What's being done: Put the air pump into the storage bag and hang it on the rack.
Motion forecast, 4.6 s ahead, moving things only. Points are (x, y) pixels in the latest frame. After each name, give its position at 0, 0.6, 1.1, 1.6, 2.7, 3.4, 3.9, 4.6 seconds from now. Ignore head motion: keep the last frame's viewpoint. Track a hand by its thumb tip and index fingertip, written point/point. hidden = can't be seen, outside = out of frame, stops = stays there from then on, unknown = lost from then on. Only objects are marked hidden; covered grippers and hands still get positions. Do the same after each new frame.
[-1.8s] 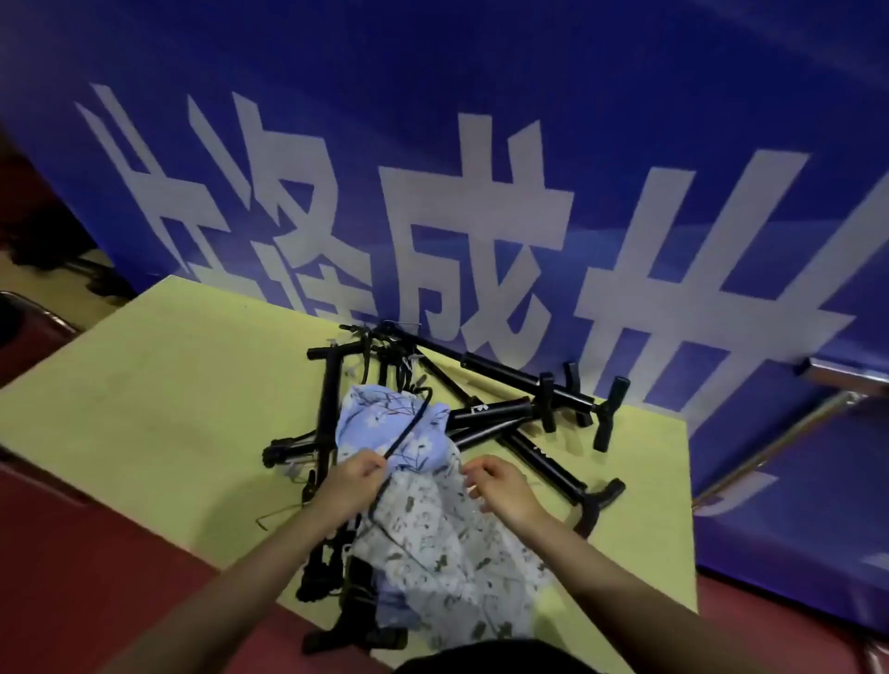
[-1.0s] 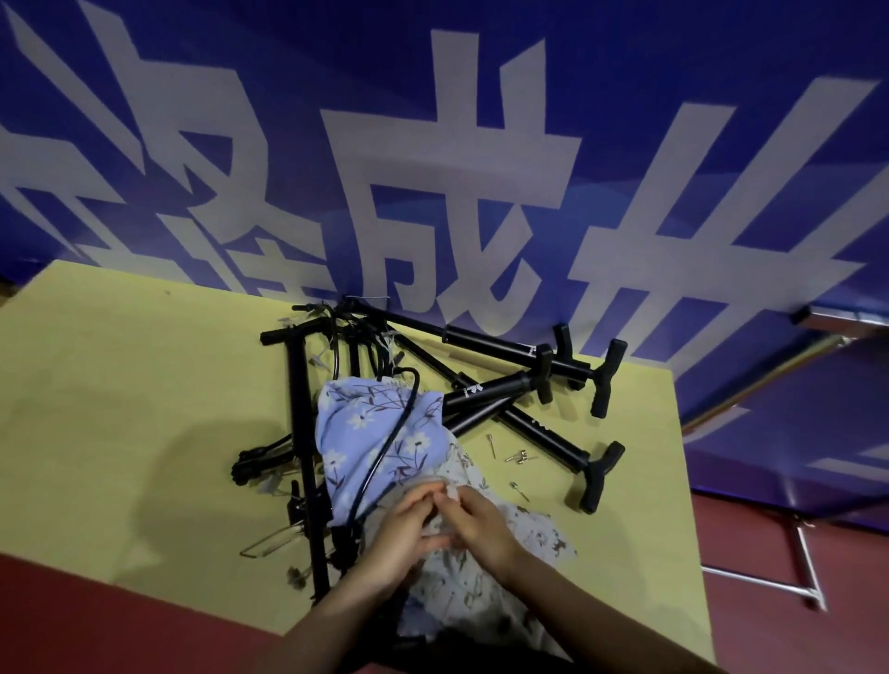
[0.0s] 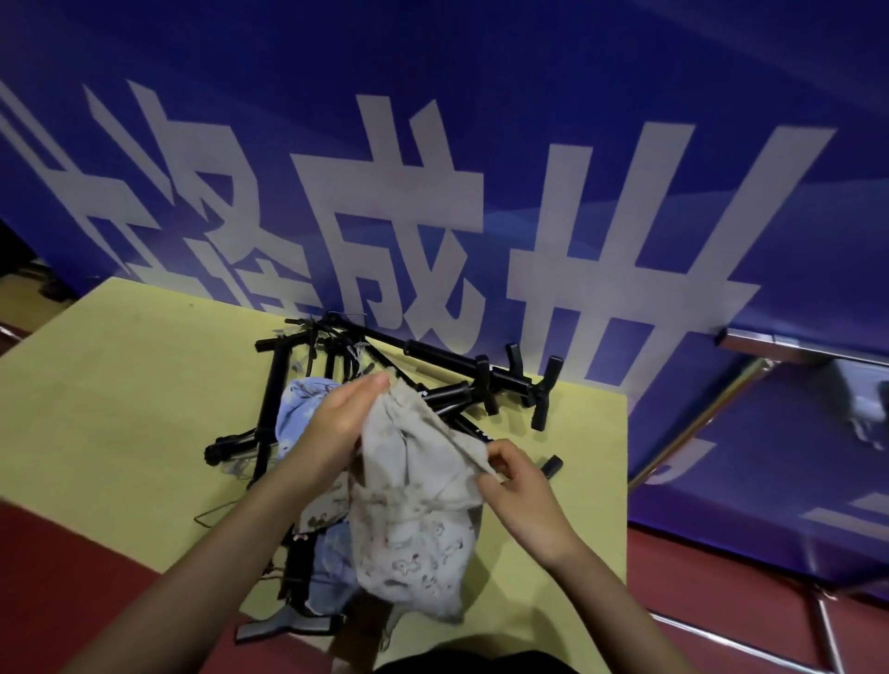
white animal-print drawstring bag: (414, 503) (353, 488) (395, 579) (403, 568) (414, 567) (472, 538) (467, 546) (477, 566)
small metal inflation needle: (454, 494) (454, 494) (454, 494) (453, 491) (434, 515) hidden hidden hidden
left hand: (387, 373)/(400, 384) (332, 371)/(358, 395) (391, 493)/(378, 512) (401, 499)/(389, 522) (425, 472)/(432, 478) (457, 473)/(467, 474) (450, 455)/(472, 462) (423, 488)/(420, 470)
right hand: (474, 476)/(471, 469) (402, 439)/(368, 441) (468, 513)/(473, 546) (450, 492)/(460, 469) (448, 516)/(437, 518) (526, 544)/(515, 503) (520, 518)/(545, 557) (558, 513)/(543, 509)

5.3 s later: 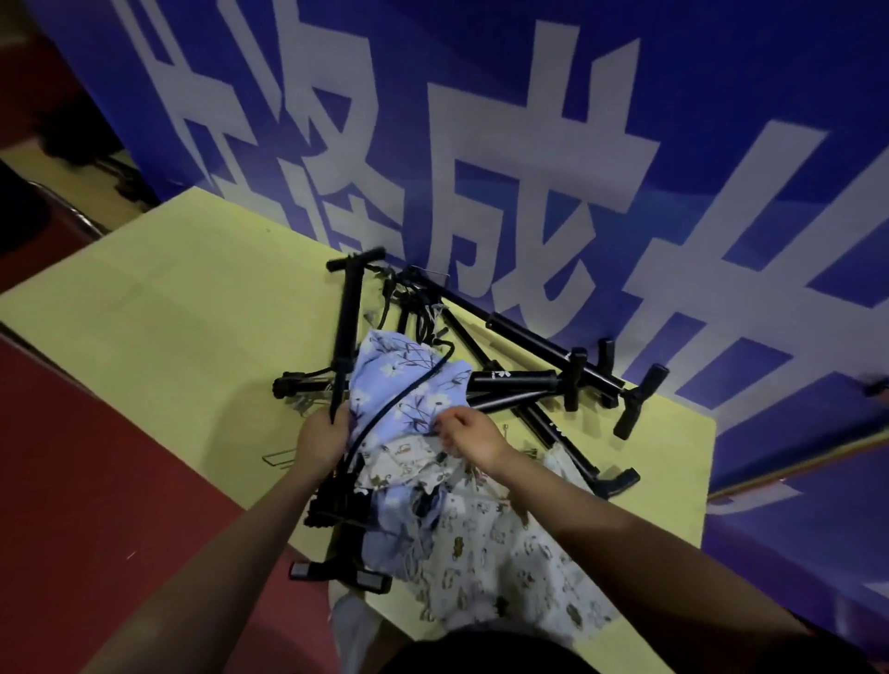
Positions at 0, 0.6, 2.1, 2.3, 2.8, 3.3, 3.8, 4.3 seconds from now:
black hand air pump: (340, 375) (372, 343) (633, 446) (634, 456) (640, 456) (722, 453) (699, 446) (691, 469)
left hand: (346, 402)/(347, 429) (361, 393)/(365, 425) (439, 397)/(443, 389) (428, 392)/(419, 384) (441, 396)/(424, 436) (470, 354)/(482, 382) (519, 363)/(526, 376) (575, 394)/(577, 408)
right hand: (442, 418)/(435, 433) (441, 333)/(415, 344) (801, 435)/(753, 448) (795, 451)/(751, 464) (779, 451)/(736, 463) (859, 456)/(814, 467) (763, 432)/(738, 453) (723, 451)/(699, 475)

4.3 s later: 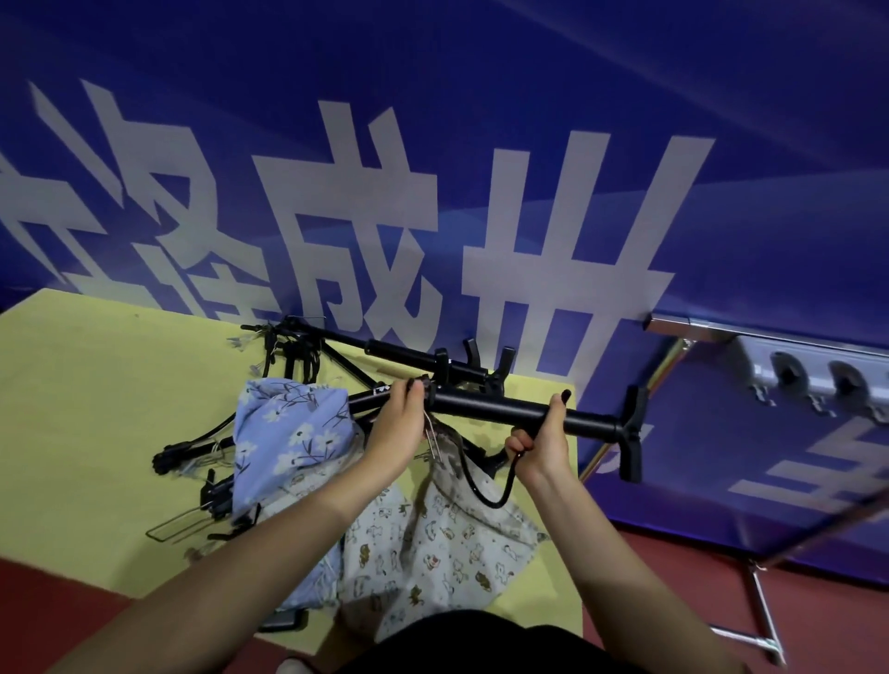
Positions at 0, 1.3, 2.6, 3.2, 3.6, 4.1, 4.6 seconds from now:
black hand air pump: (521, 413) (463, 429) (445, 466) (445, 483) (449, 483) (460, 490) (458, 479)
left hand: (419, 377)/(428, 390) (458, 416)/(467, 439) (442, 470)/(455, 468) (444, 491)/(453, 491) (459, 493)/(465, 485) (469, 496)/(476, 497) (468, 482)/(472, 488)
right hand: (548, 395)/(536, 419) (539, 375)/(515, 391) (569, 340)/(549, 343) (560, 341)/(550, 345) (563, 338)/(547, 351) (531, 389)/(528, 412) (530, 369)/(524, 370)

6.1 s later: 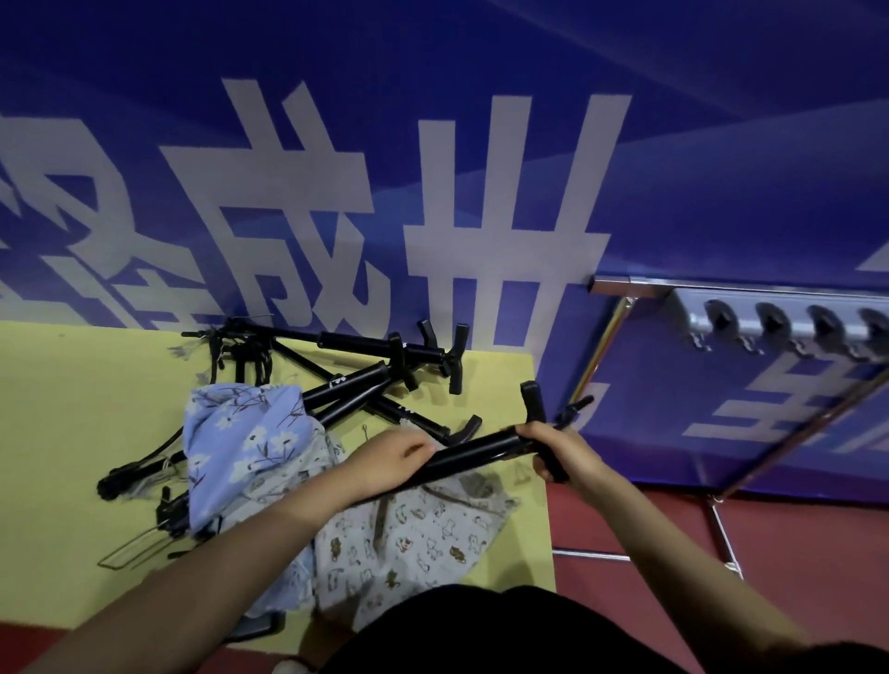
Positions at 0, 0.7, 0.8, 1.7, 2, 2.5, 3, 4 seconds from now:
white animal-print drawstring bag: (417, 542) (417, 542) (417, 542) (433, 515) (441, 513) (427, 491) (402, 476) (454, 442)
black hand air pump: (451, 461) (520, 437) (508, 454) (556, 460) (570, 463) (547, 462) (539, 422) (484, 416)
left hand: (437, 444)/(436, 463) (416, 394)/(422, 403) (428, 398)/(441, 415) (423, 454)/(401, 475) (426, 456)/(427, 457) (463, 411)/(464, 424) (441, 380)/(438, 399) (472, 359)/(478, 372)
right hand: (514, 428)/(519, 447) (608, 446)/(615, 467) (601, 450)/(614, 470) (645, 482)/(657, 499) (668, 481)/(666, 497) (663, 457)/(645, 467) (644, 426)/(648, 440) (509, 383)/(511, 396)

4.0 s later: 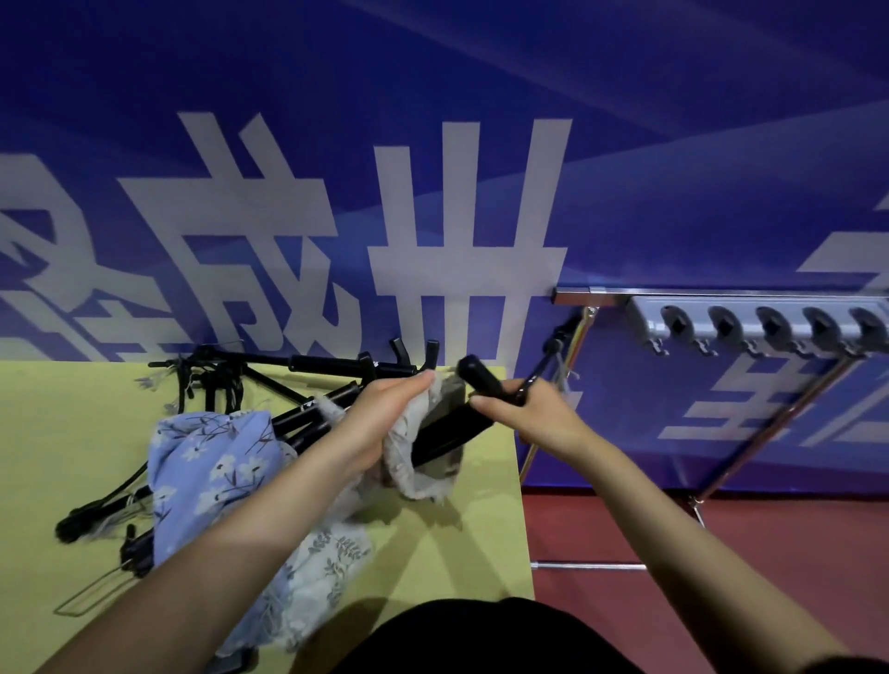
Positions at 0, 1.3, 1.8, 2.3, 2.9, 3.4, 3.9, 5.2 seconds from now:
white animal-print drawstring bag: (414, 459) (401, 477) (413, 471) (400, 495) (418, 488) (416, 497) (429, 501) (373, 474)
black hand air pump: (447, 431) (386, 416) (405, 418) (377, 436) (408, 419) (420, 430) (427, 429) (413, 413)
left hand: (433, 374)/(442, 387) (349, 376)/(357, 374) (402, 404)/(374, 426) (371, 398)/(370, 402) (408, 393)/(416, 401) (437, 395)/(427, 393) (410, 381)/(447, 392) (370, 329)/(391, 310)
right hand: (470, 396)/(474, 409) (453, 396)/(445, 400) (432, 387)/(416, 387) (466, 462)/(456, 441) (465, 405)/(458, 387) (450, 308)/(449, 292) (413, 370)/(411, 389) (429, 364)/(447, 397)

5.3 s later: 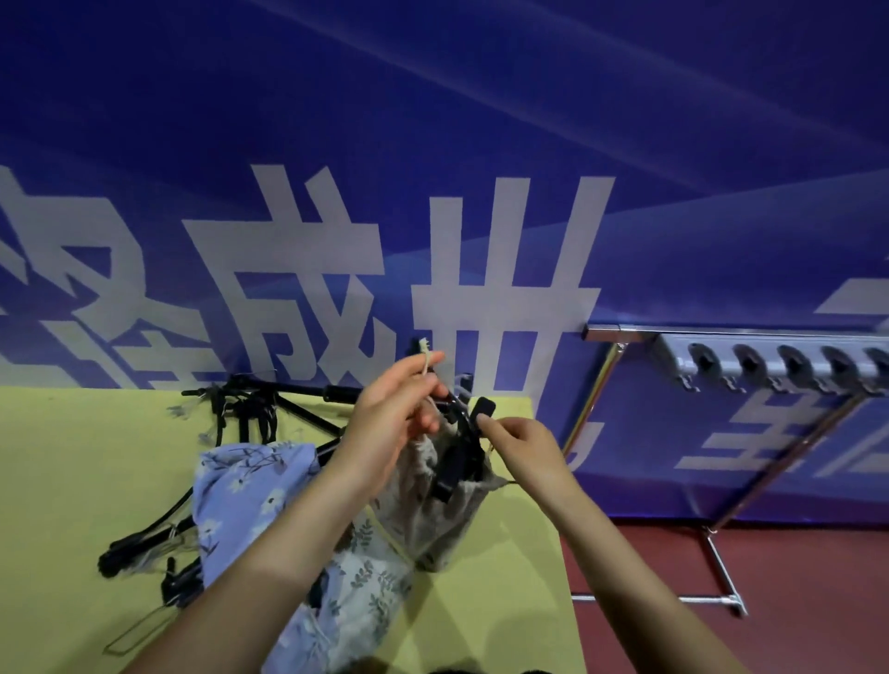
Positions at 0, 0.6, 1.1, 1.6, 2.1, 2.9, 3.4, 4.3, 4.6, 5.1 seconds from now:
white animal-print drawstring bag: (438, 511) (383, 489) (451, 512) (706, 485) (751, 473) (708, 464) (690, 415) (691, 422) (676, 440) (686, 443)
black hand air pump: (460, 459) (378, 418) (468, 439) (680, 434) (715, 424) (695, 420) (690, 400) (696, 411) (692, 415) (688, 413)
left hand: (432, 375)/(447, 352) (412, 374)/(423, 368) (498, 402)/(491, 423) (712, 414)/(719, 425) (736, 401)/(745, 412) (701, 404)/(701, 409) (678, 384)/(683, 391) (669, 399)/(673, 407) (672, 404)/(673, 409) (654, 394)/(665, 396)
right hand: (477, 412)/(498, 449) (425, 378)/(408, 376) (510, 414)/(498, 403) (707, 421)/(695, 410) (733, 410)/(738, 414) (706, 405)/(709, 411) (701, 385)/(697, 389) (710, 367)/(706, 359) (709, 361)/(689, 355) (737, 364)/(726, 353)

